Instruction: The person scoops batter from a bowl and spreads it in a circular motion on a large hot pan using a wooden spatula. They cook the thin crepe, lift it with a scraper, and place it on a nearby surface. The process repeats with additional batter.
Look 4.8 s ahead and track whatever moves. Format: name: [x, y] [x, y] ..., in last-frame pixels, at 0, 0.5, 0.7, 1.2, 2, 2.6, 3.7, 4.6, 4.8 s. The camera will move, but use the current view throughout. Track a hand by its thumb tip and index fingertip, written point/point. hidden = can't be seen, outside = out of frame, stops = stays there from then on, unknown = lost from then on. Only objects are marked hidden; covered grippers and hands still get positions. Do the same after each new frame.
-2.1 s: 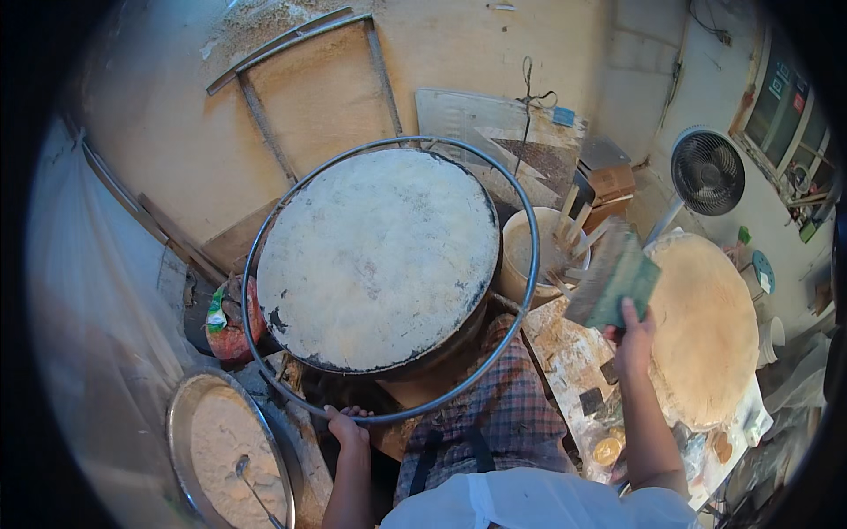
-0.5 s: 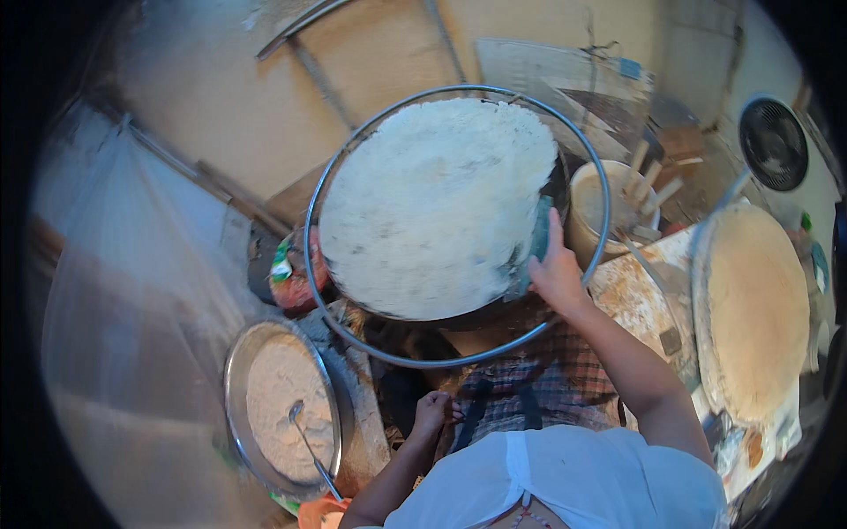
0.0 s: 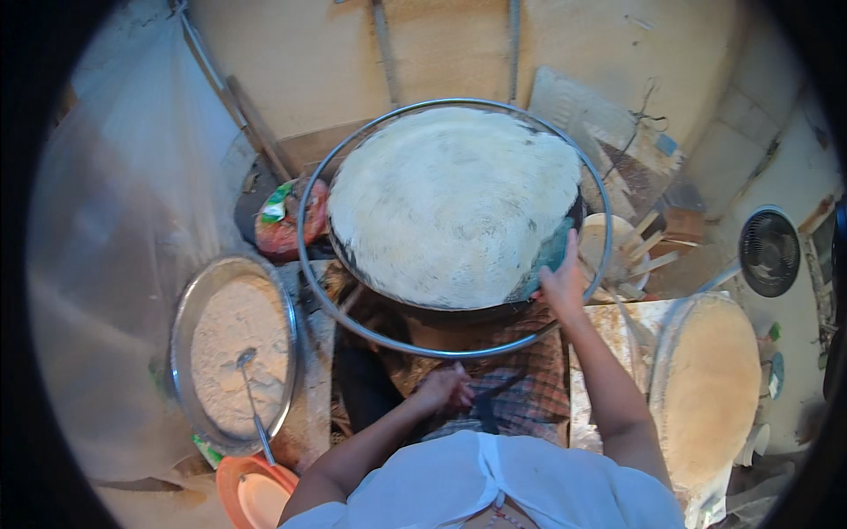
green scraper: [545, 258] [525, 257] [474, 280] [425, 283] [493, 262] [433, 320] [613, 408] stops
large thin cooked crepe: [450, 208] [453, 200] [448, 192] [439, 189] [446, 179] [456, 193] [465, 205] [551, 192] [672, 253]
left hand: [460, 368]/[467, 383] [347, 340]/[369, 344] [464, 367]/[473, 380] [321, 288]/[335, 305] [411, 226]/[408, 225] [359, 251]/[374, 239] [441, 291]/[442, 292] [419, 334]/[456, 364] [489, 298]/[522, 313]
right hand: [547, 270]/[576, 233] [520, 267]/[549, 230] [479, 264]/[509, 237] [442, 269]/[459, 249] [493, 269]/[529, 241] [461, 315]/[461, 287] [584, 388]/[607, 364] [642, 85]/[635, 88] [791, 201]/[782, 201]

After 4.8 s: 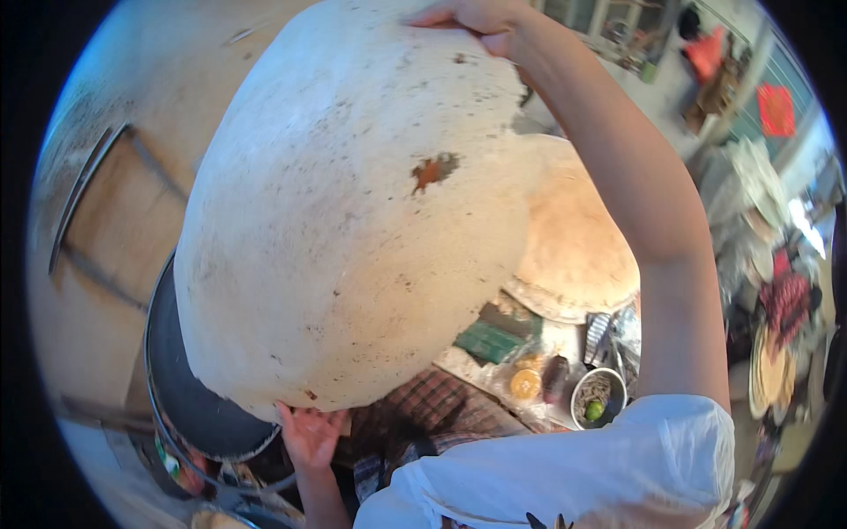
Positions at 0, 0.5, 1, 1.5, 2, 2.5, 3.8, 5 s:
large thin cooked crepe: [351, 212] [588, 194] [557, 223] [538, 220] stops
metal ladle: hidden hidden hidden hidden outside outside outside [205, 468]
long wooden spatula: [403, 274] [403, 274] [403, 274] [403, 274] [398, 269] [393, 264] [372, 269] [263, 365]
lump of thick batter dough: hidden hidden hidden hidden hidden hidden outside [193, 458]
left hand: [276, 402]/[307, 385] [451, 200]/[455, 198] [452, 261]/[456, 261] [232, 364]/[218, 358] outside outside outside [234, 480]/[253, 485]
right hand: [407, 26]/[400, 37] [665, 219]/[656, 219] [628, 270]/[629, 272] [568, 228]/[567, 224] [395, 256]/[397, 240] [420, 238]/[417, 245] [387, 255]/[386, 253] [322, 365]/[341, 396]

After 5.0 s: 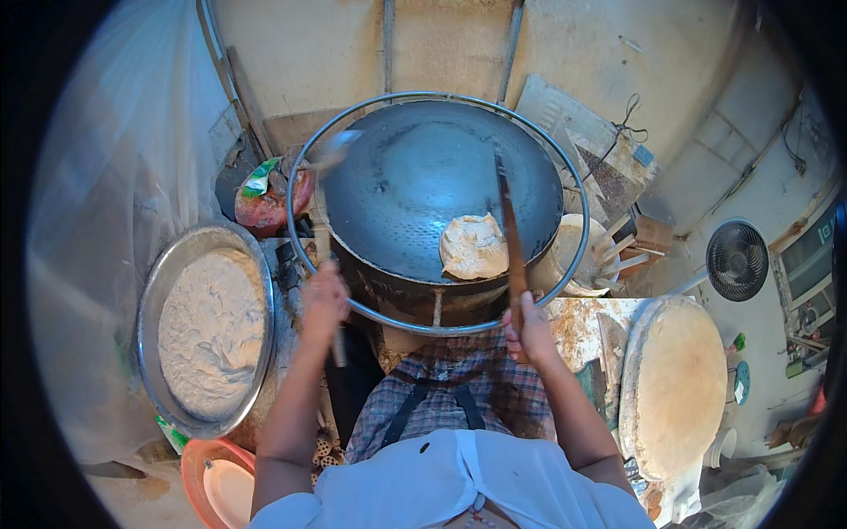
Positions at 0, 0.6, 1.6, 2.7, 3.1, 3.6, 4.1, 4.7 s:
metal ladle: [324, 231] [228, 375] stops
long wooden spatula: [511, 245] [450, 255] [483, 240] [498, 223] [500, 207] [472, 247] [494, 227] [501, 227]
lump of thick batter dough: [474, 247] [474, 247] [484, 201] [479, 201] [491, 196] [471, 195] [482, 200] [493, 195]
left hand: [330, 266]/[339, 288] [324, 280]/[335, 294] [329, 279]/[333, 287] [295, 285]/[313, 297] [301, 268]/[304, 275] [331, 286]/[329, 287] [299, 293]/[315, 304] [294, 291]/[310, 300]
right hand: [529, 292]/[508, 322] [493, 323]/[494, 337] [521, 293]/[522, 302] [532, 300]/[530, 318] [528, 284]/[529, 289] [520, 307]/[522, 315] [530, 306]/[532, 302] [531, 305]/[533, 302]

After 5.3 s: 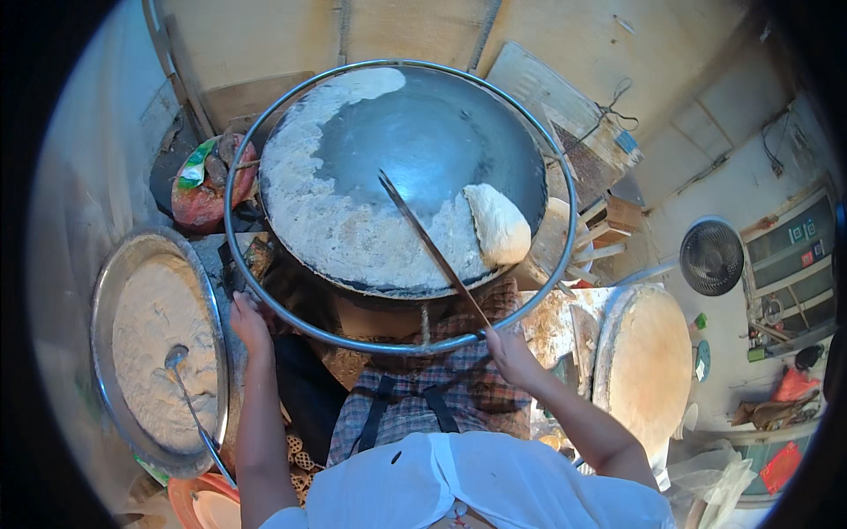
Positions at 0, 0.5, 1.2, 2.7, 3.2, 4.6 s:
long wooden spatula: [434, 249] [484, 218] [484, 215] [445, 235] [477, 206] [510, 184]
lump of thick batter dough: [499, 224] [505, 223] [504, 217] [494, 225] [498, 220] [472, 224]
left hand: [237, 291]/[252, 294] [264, 282]/[268, 287] [260, 284]/[261, 288] [234, 296]/[251, 297] [256, 281]/[257, 282] [237, 247]/[251, 265]
right hand: [496, 322]/[496, 323] [521, 299]/[521, 310] [524, 293]/[525, 313] [495, 301]/[493, 306] [510, 282]/[509, 288] [519, 259]/[513, 272]

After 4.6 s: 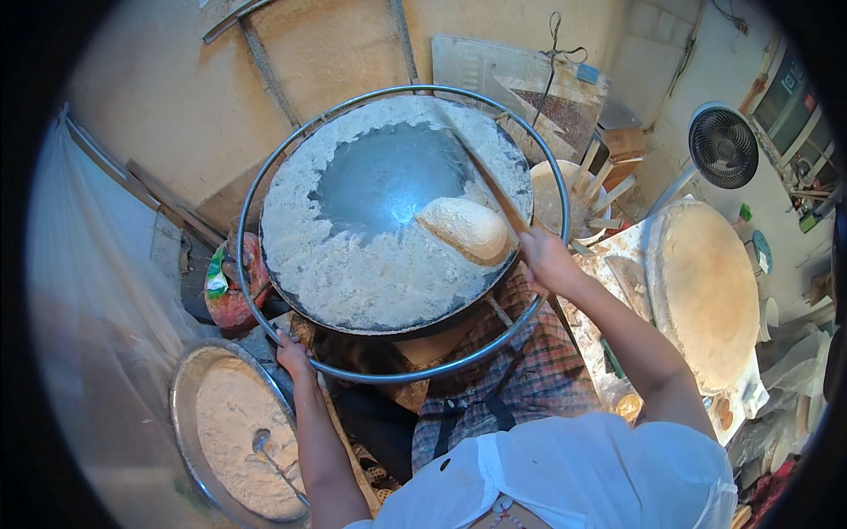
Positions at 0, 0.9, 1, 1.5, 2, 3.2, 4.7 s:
long wooden spatula: [484, 176] [477, 246] [457, 272] [441, 250] [481, 245] [444, 277] [440, 244]
lump of thick batter dough: [466, 229] [429, 228] [422, 226] [399, 239] [418, 237] stops
left hand: [278, 329]/[296, 339] [341, 363]/[375, 362] [367, 365]/[401, 369] [361, 375]/[397, 377] [389, 375]/[417, 385] [438, 365]/[465, 385] [439, 370]/[457, 393]
right hand: [523, 243]/[525, 257] [502, 314]/[515, 316] [483, 325]/[497, 323] [491, 308]/[504, 310] [506, 320]/[518, 323] [485, 336]/[498, 335] [488, 307]/[498, 310]

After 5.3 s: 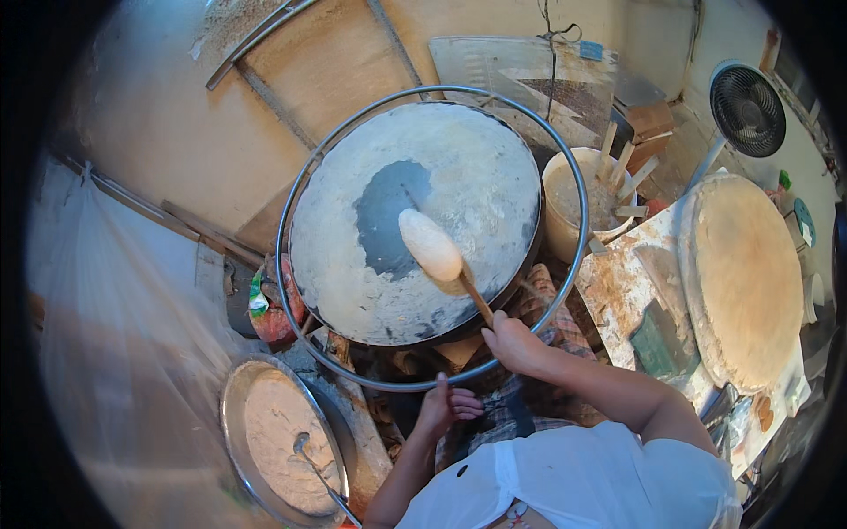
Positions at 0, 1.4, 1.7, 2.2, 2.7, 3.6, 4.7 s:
round rotating griddle with ring handle: [418, 226] [422, 223] [427, 223] [435, 217] [425, 223] [411, 227] [411, 227]
metal ladle: [322, 477] [322, 477] [322, 477] [322, 477] [322, 477] [307, 459] [317, 481]
long wooden spatula: [462, 275] [481, 212] [464, 231] [479, 220] [464, 247] [449, 231] [459, 257]
lump of thick batter dough: [430, 245] [431, 228] [428, 228] [438, 215] [424, 217] [411, 219] [406, 210]
left hand: [441, 374]/[472, 395] [406, 383]/[447, 390] [471, 379]/[492, 401] [448, 375]/[486, 391] [394, 388]/[425, 388] [338, 445]/[343, 447] [292, 465]/[302, 474]
right hand: [491, 325]/[504, 326] [508, 281]/[520, 281] [512, 281]/[522, 282] [523, 280]/[531, 279] [507, 294]/[513, 293] [508, 285]/[515, 285] [495, 313]/[508, 308]

